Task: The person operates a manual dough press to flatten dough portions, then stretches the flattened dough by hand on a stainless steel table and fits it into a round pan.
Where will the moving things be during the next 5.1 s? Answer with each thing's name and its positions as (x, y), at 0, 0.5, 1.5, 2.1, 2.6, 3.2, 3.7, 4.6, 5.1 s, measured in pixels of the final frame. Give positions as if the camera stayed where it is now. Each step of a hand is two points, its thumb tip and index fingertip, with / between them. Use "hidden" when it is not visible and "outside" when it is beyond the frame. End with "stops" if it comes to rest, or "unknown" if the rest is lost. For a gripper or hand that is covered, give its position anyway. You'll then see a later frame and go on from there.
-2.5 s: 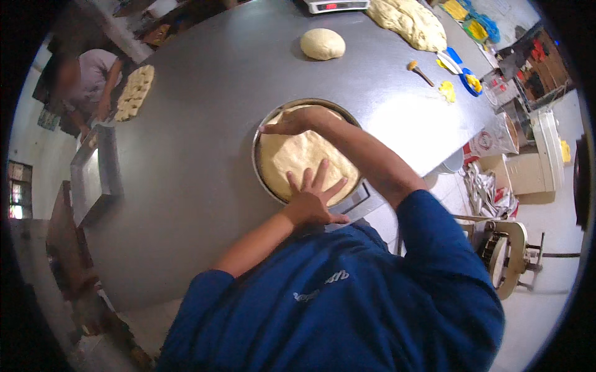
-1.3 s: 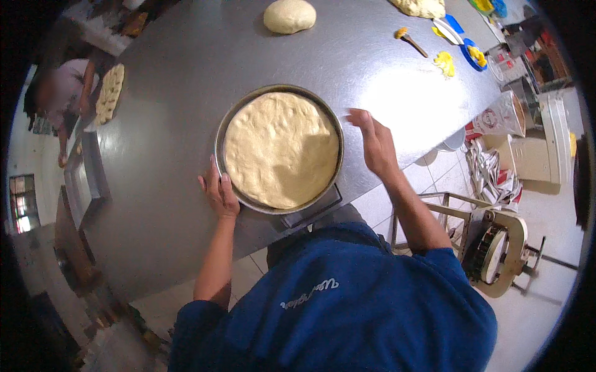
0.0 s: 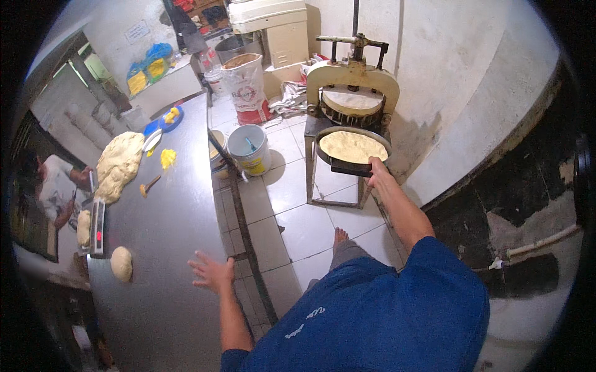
round metal pan with handle: (354, 150) (357, 133) (345, 124) stops
long dark press lever: (356, 17) (356, 17) (356, 17) (364, 14) (373, 12) (367, 34) (377, 41) (383, 15) (388, 1)
white press latch handle: (337, 39) (337, 39) (354, 53) (351, 63) (341, 49) (329, 37) (329, 37) (341, 46) (333, 45)
left hand: (231, 263)/(195, 254) (224, 284)/(191, 266) (341, 65)/(342, 62) (347, 80)/(338, 73) (340, 30)/(335, 35) (393, 40)/(390, 56) (397, 47)/(390, 59) (346, 56)/(333, 57) (337, 67)/(337, 61)
right hand: (365, 161)/(367, 163) (381, 139)/(363, 152) (385, 11)/(385, 13) unknown

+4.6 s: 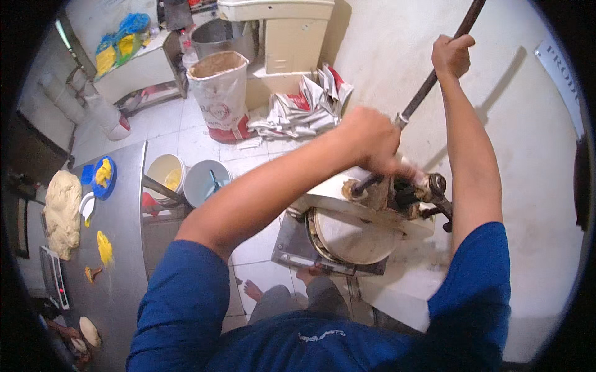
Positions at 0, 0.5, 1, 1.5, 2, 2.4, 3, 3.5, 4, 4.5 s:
round metal pan with handle: (346, 244) (346, 244) (341, 242) (343, 241) (319, 315) (250, 361) outside hidden hidden hidden
dough disc cut into segments: hidden hidden (336, 247) (339, 241) (325, 302) (249, 347) outside hidden hidden hidden
long dark press lever: (441, 63) (451, 45) (451, 45) (451, 45) (451, 45) (451, 45) hidden hidden hidden hidden
white press latch handle: (410, 173) (410, 174) (401, 170) (401, 74) stops
left hand: (399, 167)/(373, 151) (376, 184)/(377, 164) (370, 188)/(364, 161) (263, 300)/(248, 274) outside outside outside unknown
right hand: (446, 38)/(472, 43) (386, 268)/(385, 264) (337, 267)/(342, 256) (353, 278)/(353, 269) (362, 333)/(357, 320) (327, 352)/(312, 352) outside unknown

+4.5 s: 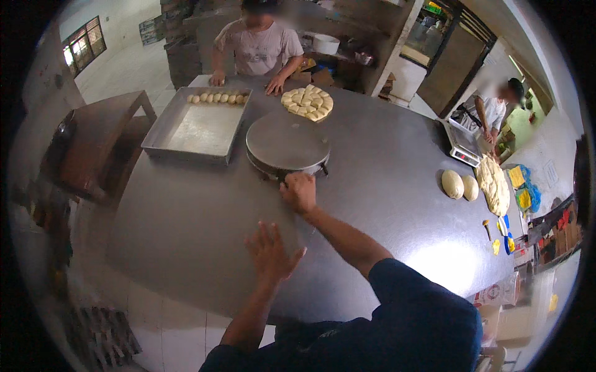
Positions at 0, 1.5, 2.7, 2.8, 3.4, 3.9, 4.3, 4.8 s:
round metal pan with handle: (288, 144) (375, 184) (352, 215) stops
smooth round dough portion: (453, 184) (453, 184) (453, 184) (453, 184) (453, 184) (436, 191) (479, 229) (471, 244)
left hand: (304, 249)/(272, 224) (292, 242)/(264, 217) (392, 279)/(395, 252) (394, 278)/(396, 251) (397, 277)/(395, 252) (399, 259)/(395, 234) (398, 258)/(398, 233) (415, 242)/(408, 218)
right hand: (281, 191)/(287, 187) (390, 212)/(375, 218) (462, 233)/(473, 239) (454, 221)/(462, 225) (436, 151)/(436, 162) (422, 194)/(421, 195) (473, 228)/(470, 227) (460, 238)/(452, 235)

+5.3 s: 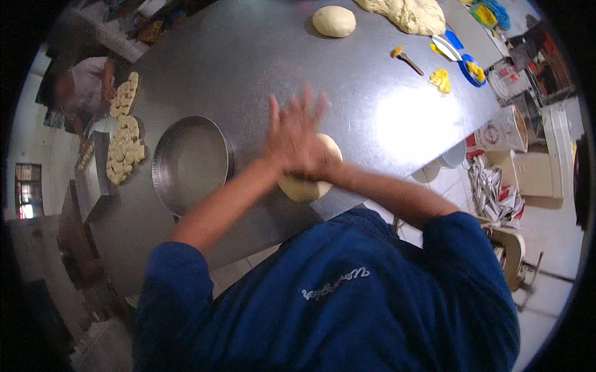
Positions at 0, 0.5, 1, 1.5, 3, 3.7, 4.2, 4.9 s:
smooth round dough portion: (308, 169) (299, 153) (302, 155) (290, 154) (287, 60) (294, 166) (290, 171) (270, 171)
left hand: (319, 162)/(304, 113) (318, 168)/(318, 135) (336, 125)/(323, 89) (306, 168)/(276, 137) (247, 53)/(246, 13) (311, 180)/(287, 138) (300, 166)/(269, 133) (261, 206)/(241, 186)
right hand: (292, 168)/(291, 136) (288, 173)/(275, 150) (295, 143)/(285, 113) (273, 182)/(261, 157) (280, 49)/(294, 11) (292, 172)/(285, 142) (291, 158)/(298, 128) (243, 171)/(257, 143)

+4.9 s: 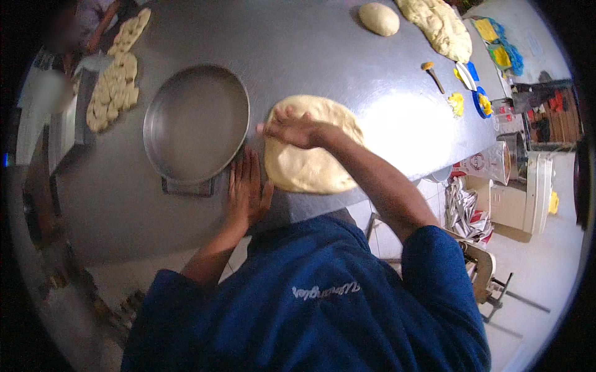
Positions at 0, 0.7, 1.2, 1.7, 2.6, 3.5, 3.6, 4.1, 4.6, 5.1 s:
smooth round dough portion: (314, 144) (316, 144) (316, 142) (314, 141) (317, 142) (309, 144) (310, 144) (311, 140) (320, 138) (387, 160)
left hand: (269, 182)/(250, 155) (340, 119)/(316, 82) (271, 187)/(256, 155) (269, 196)/(249, 165) (323, 162)/(295, 122) (355, 208)/(346, 166) (354, 207)/(347, 164) (289, 197)/(262, 191) (286, 139)/(249, 126) (433, 196)/(426, 176)
right hand: (261, 138)/(277, 111) (314, 126)/(323, 88) (302, 145)/(321, 113) (253, 133)/(264, 97) (302, 163)/(307, 128) (242, 145)/(250, 134) (257, 141)/(258, 127) (308, 123)/(300, 93) (314, 140)/(298, 117) (377, 145)/(355, 142)

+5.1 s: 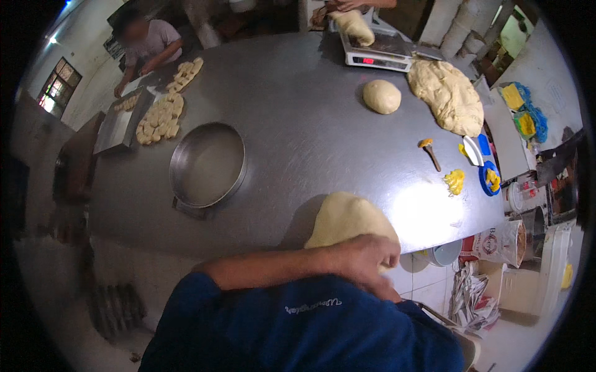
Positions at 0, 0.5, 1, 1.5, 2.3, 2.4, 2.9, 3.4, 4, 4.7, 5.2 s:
round metal pan with handle: (209, 166) (208, 165) (230, 195) (236, 183) (238, 182) (240, 182) (238, 182) (233, 189) (241, 191) stops
smooth round dough portion: (352, 232) (358, 239) (239, 172) (240, 188) (241, 182) (241, 184) (240, 185) (237, 191) (239, 192) stops
left hand: (379, 272)/(379, 252) (188, 198)/(172, 181) (194, 192)/(194, 190) (201, 179)/(206, 182) (251, 223)/(240, 184) (250, 223)/(247, 183) (242, 220)/(242, 179) (221, 191)/(213, 181) (204, 171)/(199, 156) (228, 161)/(229, 141) (250, 184)/(247, 151)
right hand: (354, 219)/(337, 214) (373, 219)/(365, 206) (237, 186)/(226, 166) (213, 194)/(217, 174) (264, 147)/(282, 141) (283, 146)/(301, 140) (273, 160)/(282, 147) (235, 175)/(238, 155) (233, 185)/(238, 165) (220, 164)/(232, 158) (242, 146)/(251, 146)

